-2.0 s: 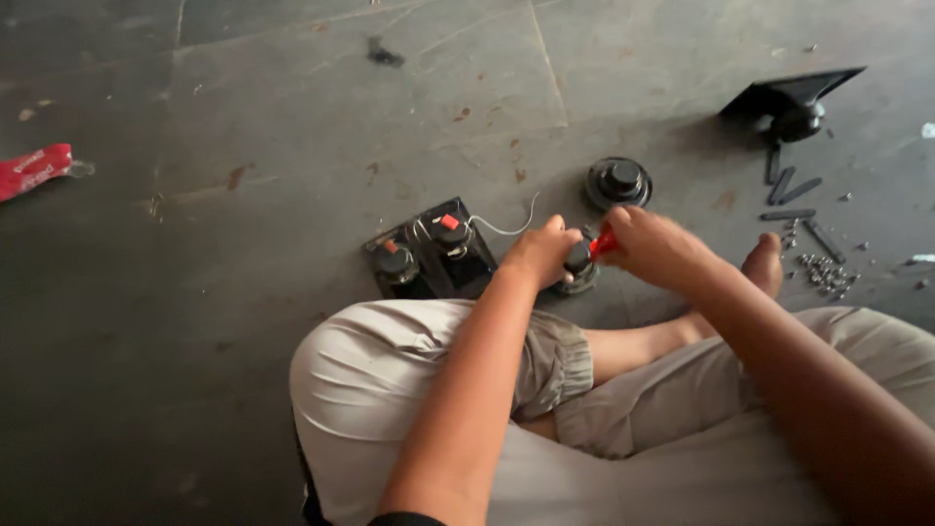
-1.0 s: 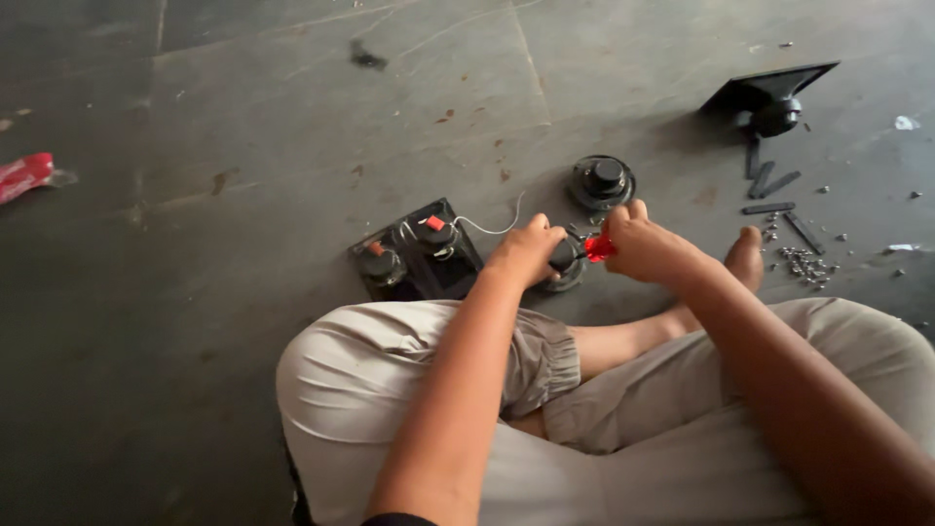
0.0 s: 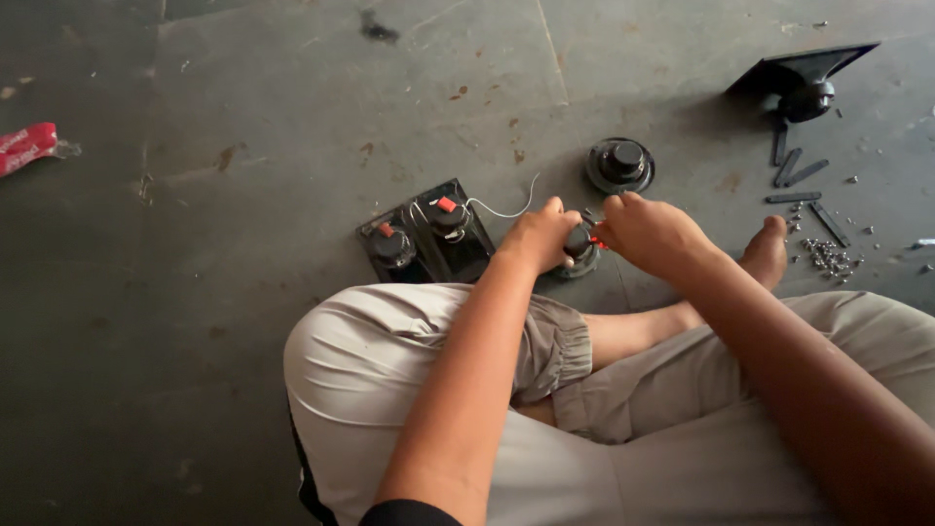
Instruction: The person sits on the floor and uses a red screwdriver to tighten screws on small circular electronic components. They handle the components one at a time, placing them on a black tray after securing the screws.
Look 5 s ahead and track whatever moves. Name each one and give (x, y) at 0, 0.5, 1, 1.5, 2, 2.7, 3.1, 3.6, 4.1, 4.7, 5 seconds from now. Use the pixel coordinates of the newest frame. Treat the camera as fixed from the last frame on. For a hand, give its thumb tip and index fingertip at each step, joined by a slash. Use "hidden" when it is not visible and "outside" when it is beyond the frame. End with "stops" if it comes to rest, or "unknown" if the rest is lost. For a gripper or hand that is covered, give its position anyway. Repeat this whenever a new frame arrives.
red screwdriver: (598, 241) (596, 228) (612, 227) (604, 230) (597, 233) (591, 236) (618, 233) (591, 233) (620, 236) (653, 283) (671, 277)
left hand: (567, 265)/(574, 224) (566, 262)/(572, 222) (566, 259)/(575, 221) (568, 258)/(574, 223) (572, 248)/(581, 220) (580, 257)/(582, 223) (575, 257)/(578, 221) (579, 259)/(580, 220) (578, 264)/(565, 220) (553, 273)/(576, 217) (563, 284)/(573, 209)
right hand: (598, 235)/(623, 224) (593, 236)/(606, 207) (609, 224)/(638, 208) (603, 222)/(639, 199) (606, 227)/(629, 222) (612, 222)/(626, 215) (630, 220)/(650, 218) (601, 238)/(616, 222) (621, 207)/(633, 234) (637, 285)/(640, 273) (635, 260)/(635, 246)

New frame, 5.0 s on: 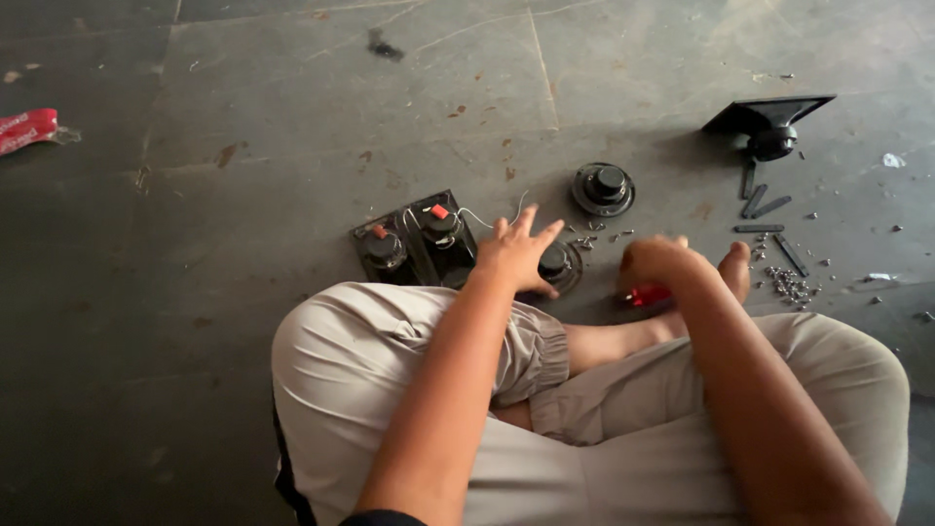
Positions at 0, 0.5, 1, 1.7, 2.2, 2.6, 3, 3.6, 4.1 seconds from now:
round black speaker component: (554, 266) (556, 265) (558, 266) (560, 262) (563, 256) (561, 262) (587, 210) (736, 162) (733, 166)
left hand: (545, 300)/(558, 228) (541, 302)/(540, 248) (543, 296)/(541, 248) (531, 300)/(552, 240) (521, 244)/(518, 235) (542, 241)/(535, 248) (547, 195)/(548, 203) (571, 189)/(569, 200) (572, 217)/(557, 196)
right hand: (615, 281)/(616, 268) (592, 241)/(594, 238) (606, 239)/(607, 234) (616, 235)/(613, 230) (624, 234)/(627, 224) (582, 238)/(587, 241) (617, 200)/(612, 210) (739, 192)/(739, 204) (668, 292)/(677, 270)

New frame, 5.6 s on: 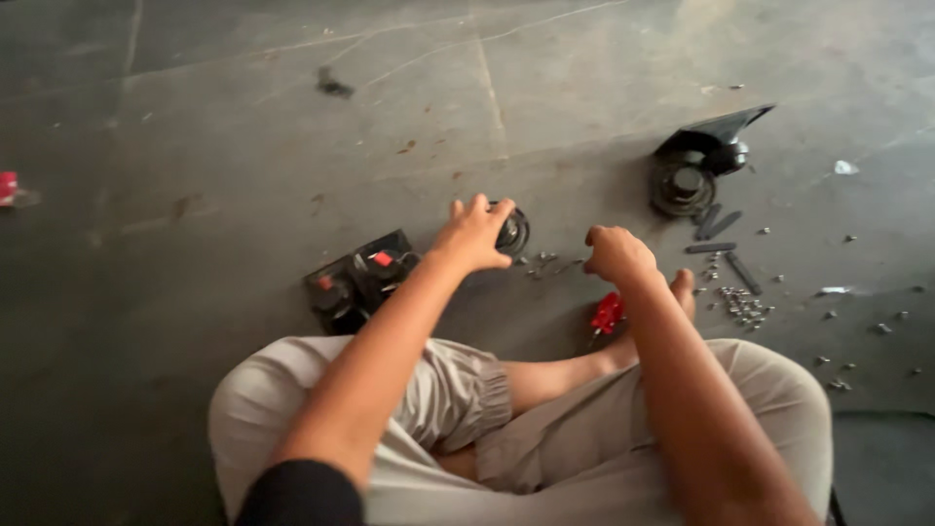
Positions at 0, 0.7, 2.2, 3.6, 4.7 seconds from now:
round black speaker component: (504, 229) (495, 267) (513, 268) stops
left hand: (505, 266)/(510, 207) (498, 301)/(494, 235) (522, 282)/(516, 244) (524, 284)/(518, 246) (523, 283)/(528, 236)
right hand: (590, 269)/(590, 249) (596, 256)/(606, 252) (541, 268)/(540, 266) (545, 274)/(549, 259) (544, 260)/(541, 255)

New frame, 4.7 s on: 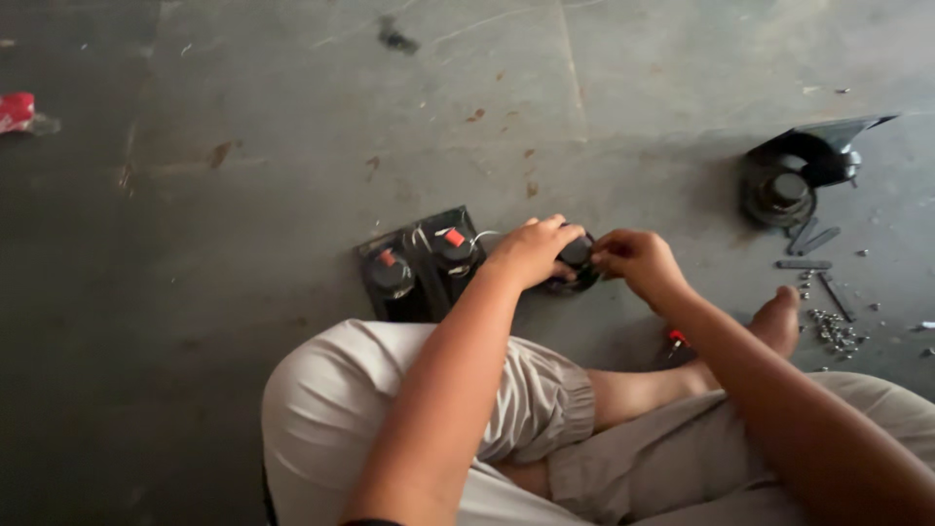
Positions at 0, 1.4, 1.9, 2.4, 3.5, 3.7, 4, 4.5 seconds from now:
left hand: (571, 278)/(583, 229) (572, 258)/(596, 235) (580, 266)/(585, 222) (575, 271)/(583, 228) (578, 245)/(572, 215) (578, 242)/(571, 214) (581, 246)/(574, 217) (578, 267)/(581, 236)
right hand: (597, 256)/(593, 250) (604, 247)/(602, 241) (614, 240)/(611, 234) (599, 249)/(600, 247) (604, 254)/(605, 247) stops

